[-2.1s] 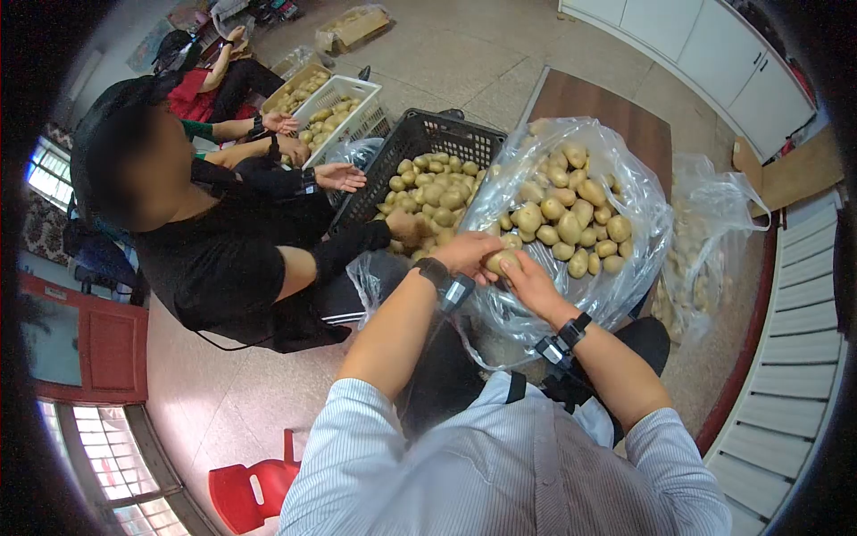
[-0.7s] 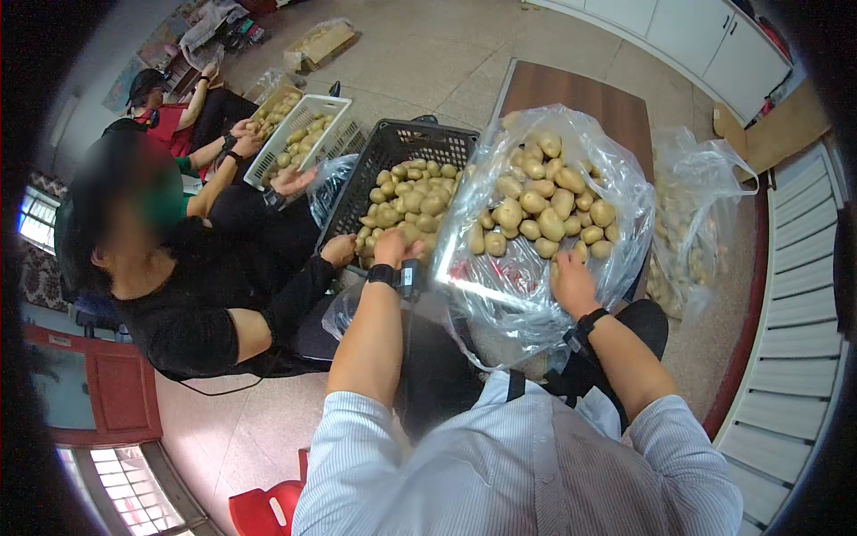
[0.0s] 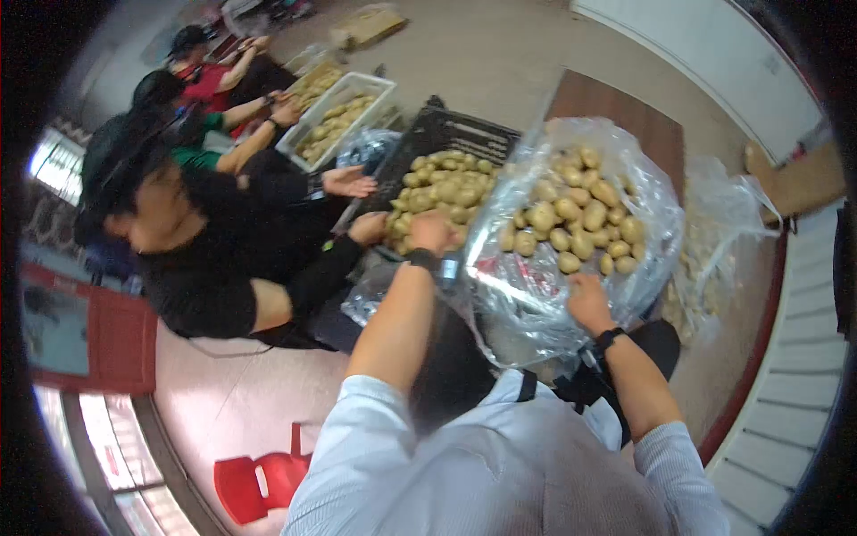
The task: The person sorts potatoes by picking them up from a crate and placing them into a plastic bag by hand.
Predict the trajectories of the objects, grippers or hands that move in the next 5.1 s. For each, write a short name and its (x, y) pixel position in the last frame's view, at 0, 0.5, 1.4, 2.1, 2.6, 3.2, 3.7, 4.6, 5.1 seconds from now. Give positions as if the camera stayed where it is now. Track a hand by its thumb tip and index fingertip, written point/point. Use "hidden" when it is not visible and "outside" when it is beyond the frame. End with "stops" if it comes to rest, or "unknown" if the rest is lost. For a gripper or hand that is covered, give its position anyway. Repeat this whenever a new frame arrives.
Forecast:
yellow potato: (589, 268) (579, 270) (597, 287) (564, 263) (481, 208) (442, 223) hidden hidden hidden
yellow potato: hidden hidden hidden hidden hidden (583, 249) (565, 267) (557, 267) (543, 257)
left hand: (455, 238)/(446, 237) (474, 213)/(476, 216) (515, 244)/(511, 243) (565, 239)/(567, 247) (473, 200)/(478, 200) (435, 216)/(437, 211) (439, 225)/(436, 226) (469, 211)/(469, 212) (546, 241)/(548, 251)
right hand: (576, 294)/(575, 279) (573, 272)/(578, 261) (584, 279)/(587, 260) (569, 249)/(559, 266) (560, 261)/(568, 239) (564, 272)/(571, 256) (566, 280)/(565, 273) (555, 254)/(552, 269) (546, 257)/(536, 259)

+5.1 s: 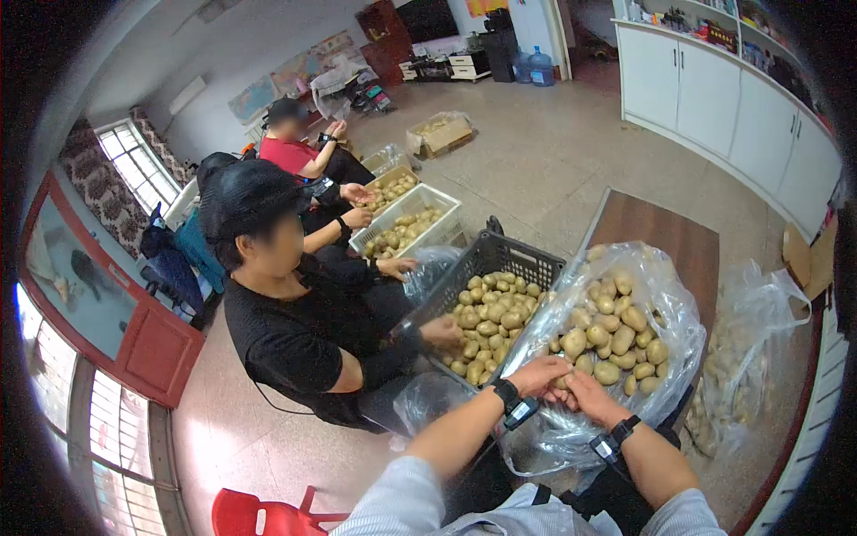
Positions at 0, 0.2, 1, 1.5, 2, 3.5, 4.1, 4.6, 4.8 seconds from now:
yellow potato: (567, 378) (562, 374) (496, 336) (485, 338) hidden hidden hidden hidden hidden
yellow potato: hidden hidden (598, 377) (593, 381) (593, 380) (550, 354) (493, 335) stops
left hand: (569, 364)/(572, 373) (567, 361)/(568, 365) (499, 344)/(498, 332) (496, 336)/(488, 335) (498, 349)/(481, 345) (547, 340)/(551, 346) (505, 338)/(493, 335) (498, 340)/(486, 341) (497, 339)/(485, 341)
right hand: (568, 378)/(559, 380) (577, 376)/(578, 368) (594, 393)/(602, 371) (590, 395)/(599, 378) (585, 391)/(590, 374) (600, 364)/(607, 353) (616, 371)/(631, 352) (610, 383)/(617, 366) (606, 385)/(613, 368)

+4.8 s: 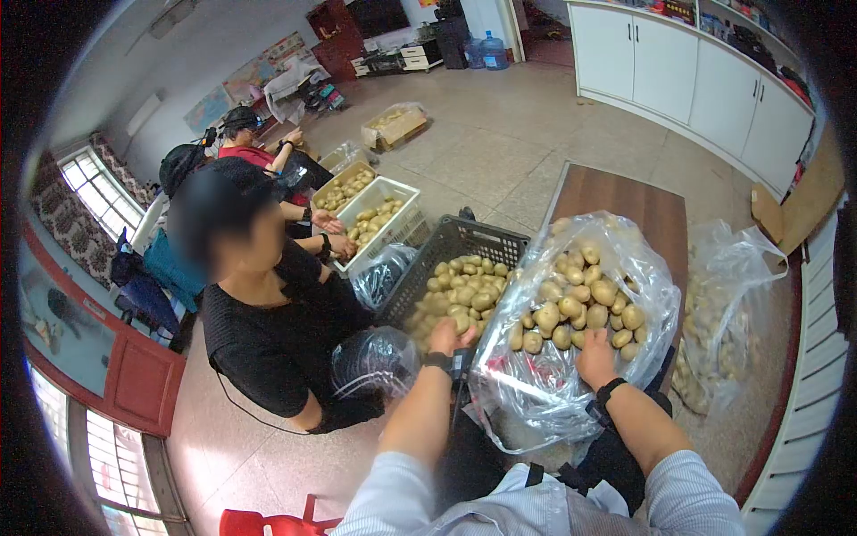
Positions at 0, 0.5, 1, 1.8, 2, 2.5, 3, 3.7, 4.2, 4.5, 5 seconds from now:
oblong yellow potato: (581, 339) (579, 345) (573, 349) (553, 354) (549, 356) (543, 353) (536, 355) (474, 325) (458, 329) (458, 330) hidden
left hand: (469, 322)/(458, 325) (461, 324)/(452, 326) (461, 322)/(461, 321) (503, 324)/(502, 327) (512, 329)/(512, 332) (538, 346)/(538, 345) (539, 347)/(536, 350) (472, 318)/(479, 324) (455, 320)/(462, 328) (451, 323)/(460, 332) (448, 332)/(453, 333)
right hand: (585, 355)/(590, 337) (583, 357)/(582, 342) (579, 361)/(576, 340) (560, 343)/(556, 352) (557, 343)/(553, 357) (553, 336)/(546, 355) (551, 338)/(548, 352) (586, 362)/(592, 352) (572, 360)/(582, 355) (564, 353)/(575, 357) (557, 359)/(569, 360)

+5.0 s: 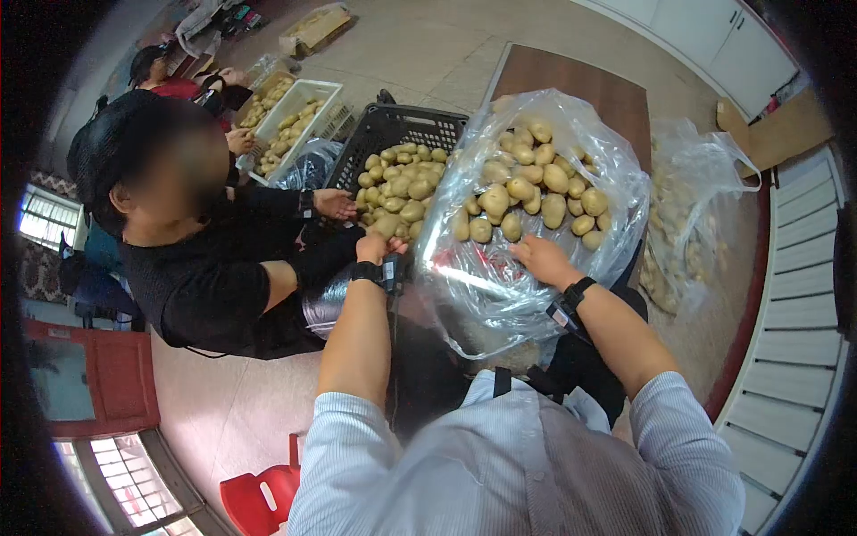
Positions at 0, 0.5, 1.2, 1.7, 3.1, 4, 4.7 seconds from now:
small yellow potato: (517, 249) (510, 246) (480, 233) (456, 224) hidden hidden hidden
oblong yellow potato: hidden hidden hidden hidden (526, 239) (502, 242) (494, 246)
left hand: (383, 229)/(389, 230) (419, 219)/(424, 222) (490, 235)/(495, 247) (452, 211)/(458, 214) (407, 229)/(391, 234) (472, 222)/(472, 220) (495, 234)/(498, 240)
right hand: (512, 249)/(526, 250) (507, 253)/(511, 249) (489, 252)/(492, 261) (552, 213)/(559, 195) (521, 254)/(525, 239) (508, 247)/(500, 235) (510, 232)/(509, 241)

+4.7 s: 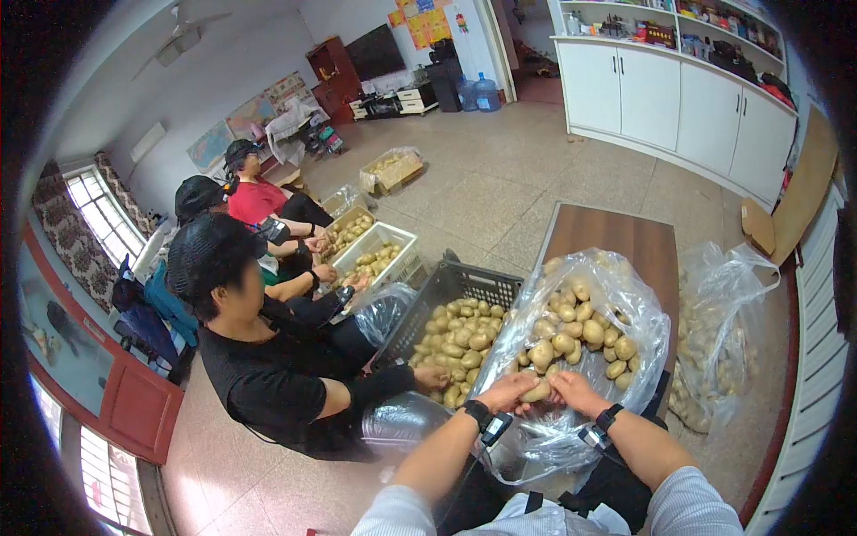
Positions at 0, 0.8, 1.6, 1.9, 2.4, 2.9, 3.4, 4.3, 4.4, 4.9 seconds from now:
oblong yellow potato: (537, 390) (478, 355) (462, 366) (459, 367) hidden hidden hidden hidden hidden hidden
left hand: (538, 380)/(541, 385) (470, 351)/(478, 350) (458, 361)/(460, 359) (452, 362)/(456, 361) (452, 364)/(455, 361) (450, 364)/(453, 363) (461, 363)/(462, 364) (518, 377)/(519, 379) (522, 379)/(523, 381) (534, 384)/(535, 389)
right hand: (551, 378)/(550, 386) (609, 354)/(625, 336) (603, 374)/(611, 357) (588, 387)/(590, 366) (582, 394)/(596, 367) (585, 399)/(603, 376) (575, 386)/(583, 384) (539, 400)/(535, 402) (538, 396)/(532, 405) (535, 391)/(533, 403)

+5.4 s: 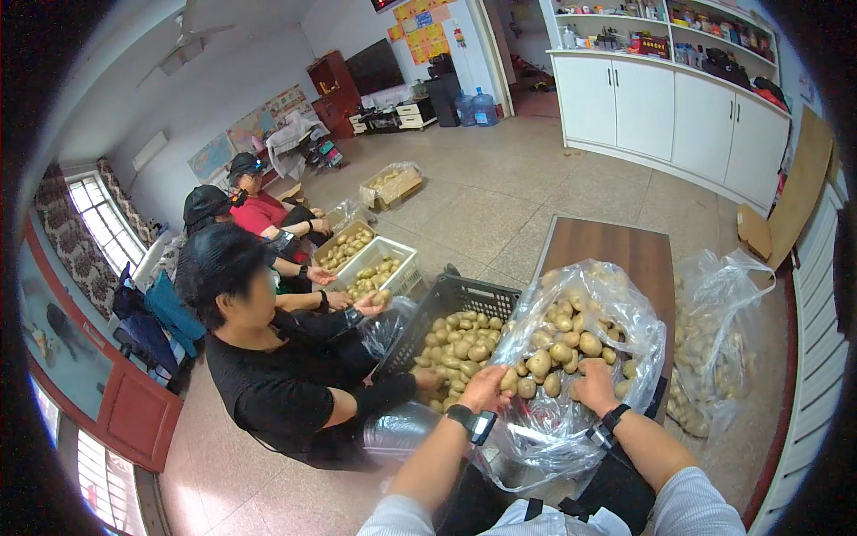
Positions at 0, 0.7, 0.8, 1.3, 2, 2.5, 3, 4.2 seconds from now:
oval yellow potato: (577, 390) (572, 396) (573, 396) (572, 396) (554, 398) (549, 405) (538, 404) (454, 374)
left hand: (506, 368)/(511, 371) (468, 380)/(457, 376) (470, 378)/(458, 380) (466, 380)/(454, 385) (478, 370)/(480, 367) (542, 396)/(539, 387) (545, 401)/(541, 394) (448, 365)/(454, 367)
right hand: (575, 383)/(580, 369) (574, 401)/(577, 389) (575, 401)/(577, 389) (571, 404)/(578, 389) (553, 393)/(552, 399) (550, 390)/(544, 406) (549, 392)/(542, 409) (603, 370)/(619, 357)

